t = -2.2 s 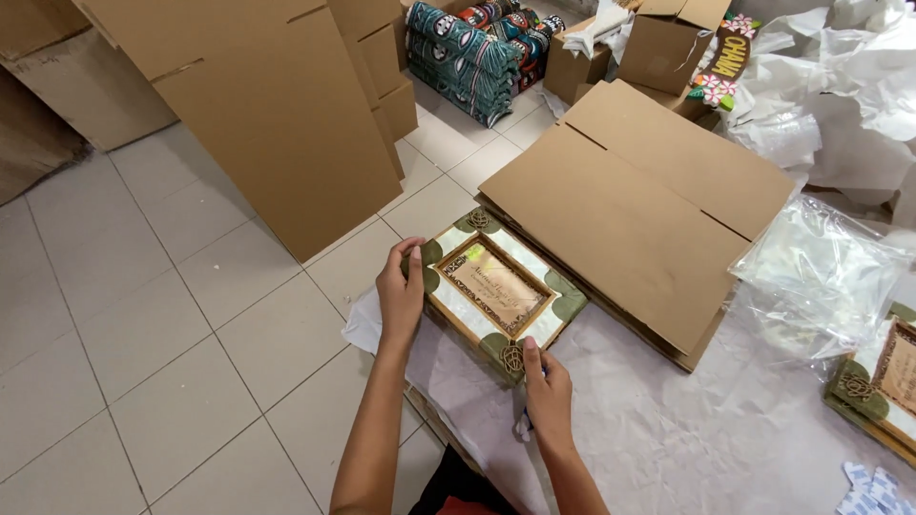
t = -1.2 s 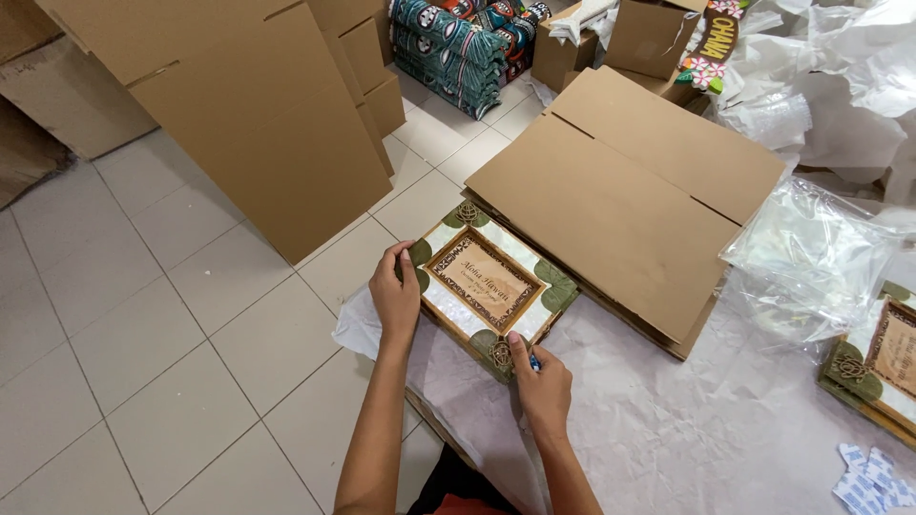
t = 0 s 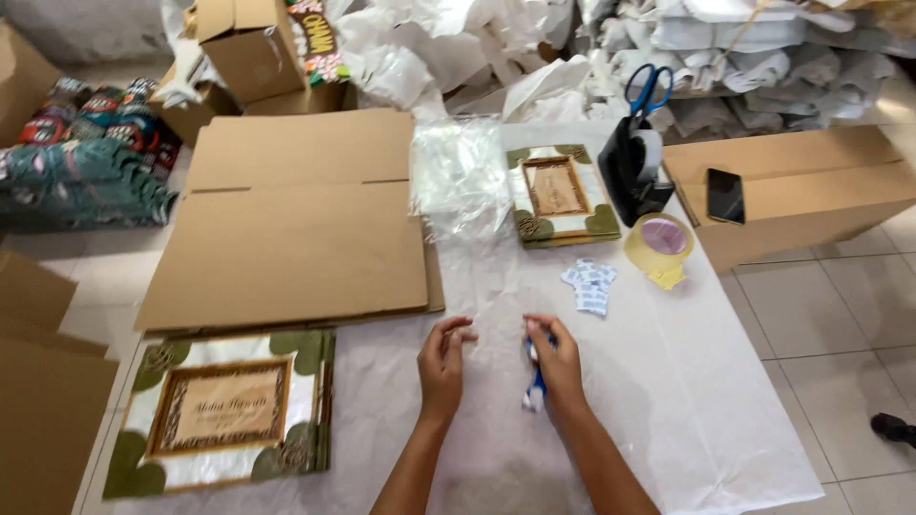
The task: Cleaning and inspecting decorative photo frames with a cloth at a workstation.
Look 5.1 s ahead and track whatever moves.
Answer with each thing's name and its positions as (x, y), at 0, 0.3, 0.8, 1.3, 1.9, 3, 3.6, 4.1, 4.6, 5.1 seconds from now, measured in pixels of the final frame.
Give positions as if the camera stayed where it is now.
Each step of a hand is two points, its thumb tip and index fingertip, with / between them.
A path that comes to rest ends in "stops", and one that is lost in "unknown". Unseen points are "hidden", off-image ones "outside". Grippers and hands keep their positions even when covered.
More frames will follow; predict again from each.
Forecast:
green and white photo frame: (560, 190) (560, 190) (574, 206) (586, 205) (574, 289) (502, 345) (503, 350) (502, 351) (503, 351) (511, 354)
small blue patterned cloth: (537, 372) (591, 259) (584, 262) (606, 224) (631, 344) (636, 369) (618, 358) (575, 320) (579, 369) (537, 326)
left hand: (456, 332)/(465, 322) (482, 342)/(495, 336) (485, 354)/(497, 350) (485, 354)/(498, 351) (437, 338)/(458, 328) (426, 342)/(440, 353) (425, 347)/(440, 362) (427, 351)/(440, 367) (427, 351)/(437, 373) (442, 355)/(448, 373)
right hand: (529, 323)/(523, 320) (581, 256)/(592, 237) (586, 270)/(576, 221) (606, 227)/(599, 220) (616, 329)/(593, 320) (621, 362)/(651, 332) (623, 355)/(628, 348) (557, 335)/(553, 315) (571, 391)/(560, 365) (535, 332)/(526, 313)

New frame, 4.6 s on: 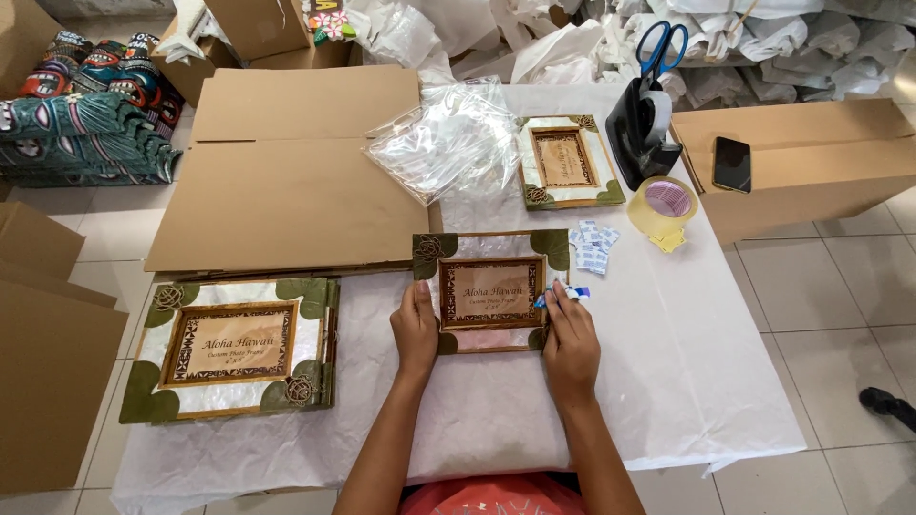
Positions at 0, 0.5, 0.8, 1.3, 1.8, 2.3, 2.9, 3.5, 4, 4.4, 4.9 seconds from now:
small blue patterned cloth: (563, 295) (524, 258) (506, 266) (557, 249) (489, 252) (547, 251) (544, 256) (508, 248) (534, 250) (539, 254) (516, 248)
right hand: (555, 316)/(545, 291) (522, 265)/(514, 246) (471, 274)/(464, 253) (508, 270)/(545, 239) (451, 283)/(462, 246) (508, 268)/(532, 237) (524, 266)/(549, 234) (476, 280)/(484, 246) (496, 273)/(514, 239) (532, 269)/(532, 243) (491, 274)/(484, 246)

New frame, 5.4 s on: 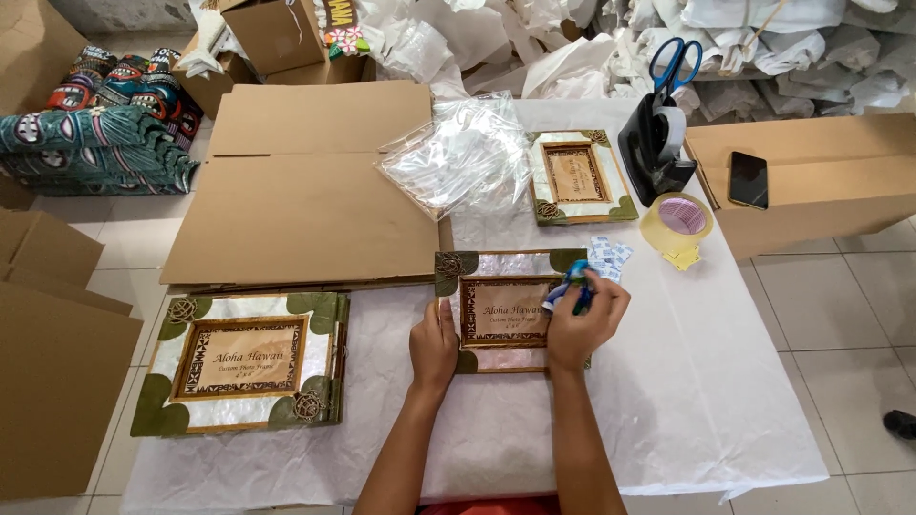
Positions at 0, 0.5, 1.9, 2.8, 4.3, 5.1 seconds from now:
small blue patterned cloth: (572, 286) (538, 264) hidden hidden (617, 341) (566, 261)
right hand: (580, 280)/(583, 269) (535, 291)/(525, 267) (614, 357)/(620, 332) (615, 355)/(620, 328) (617, 325)/(615, 308) (570, 265)/(569, 241)

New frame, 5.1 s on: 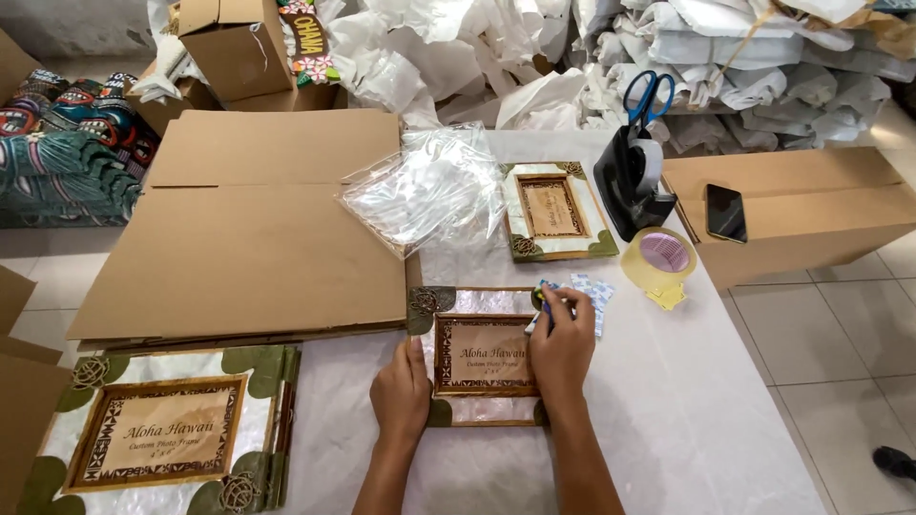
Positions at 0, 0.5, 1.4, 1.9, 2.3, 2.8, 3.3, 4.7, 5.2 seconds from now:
small blue patterned cloth: (544, 306) (555, 297) (547, 286) (524, 290) (510, 294) (553, 287) (531, 290) (515, 297) (548, 290)
right hand: (548, 311)/(546, 284) (563, 313)/(561, 284) (539, 316)/(541, 277) (520, 334)/(509, 284) (509, 335)/(493, 289) (562, 332)/(557, 280) (527, 330)/(518, 280) (510, 330)/(496, 290) (551, 332)/(543, 281)

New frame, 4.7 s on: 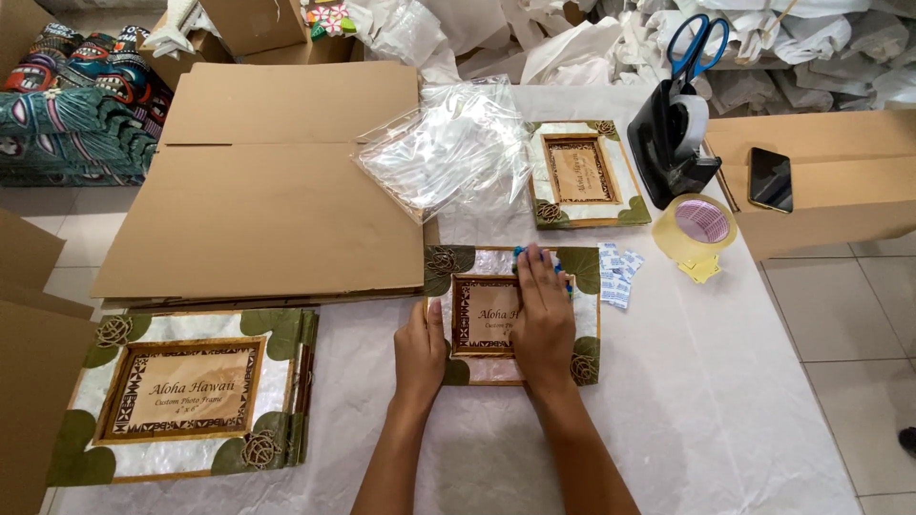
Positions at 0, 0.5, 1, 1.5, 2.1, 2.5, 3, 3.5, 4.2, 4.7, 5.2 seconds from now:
small blue patterned cloth: (538, 263) (573, 257) (541, 261) (522, 265) (540, 243) (504, 251) (578, 250) (524, 250) (511, 253) (489, 258) (534, 254)
right hand: (532, 297)/(518, 255) (574, 301)/(568, 247) (538, 300)/(526, 252) (526, 296)/(507, 260) (524, 285)/(535, 247) (504, 299)/(498, 254) (581, 293)/(581, 250) (529, 296)/(519, 255) (521, 296)/(505, 256) (491, 298)/(476, 260) (535, 287)/(533, 251)

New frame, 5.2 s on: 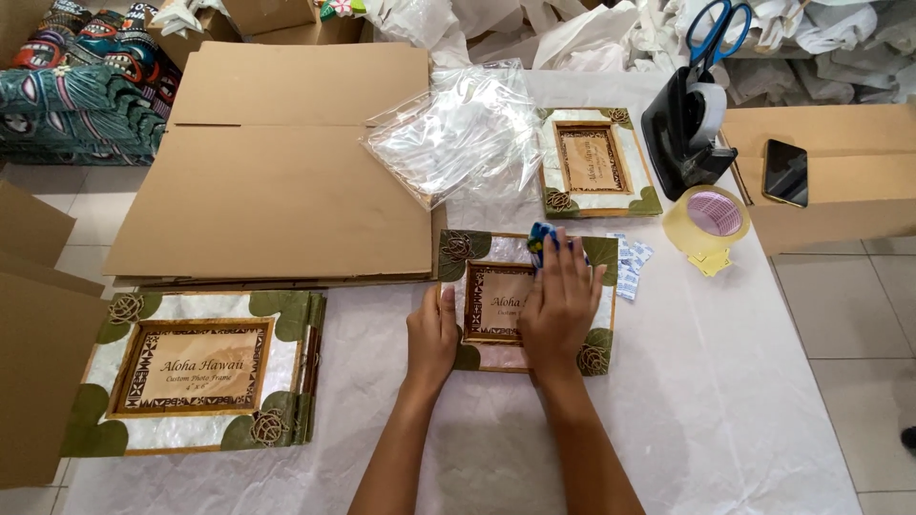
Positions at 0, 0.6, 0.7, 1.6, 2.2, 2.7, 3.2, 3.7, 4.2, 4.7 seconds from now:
small blue patterned cloth: (544, 240) (501, 248) (521, 241) (546, 257) (660, 283) (613, 264) (590, 265) (605, 257) (603, 258) (616, 255)
right hand: (543, 274)/(543, 238) (476, 287)/(479, 248) (492, 283)/(502, 242) (559, 273)/(549, 250) (664, 255)/(651, 272) (606, 258)/(607, 247) (592, 264)/(587, 253) (598, 251)/(598, 237) (589, 263)/(584, 255) (608, 250)/(602, 239)

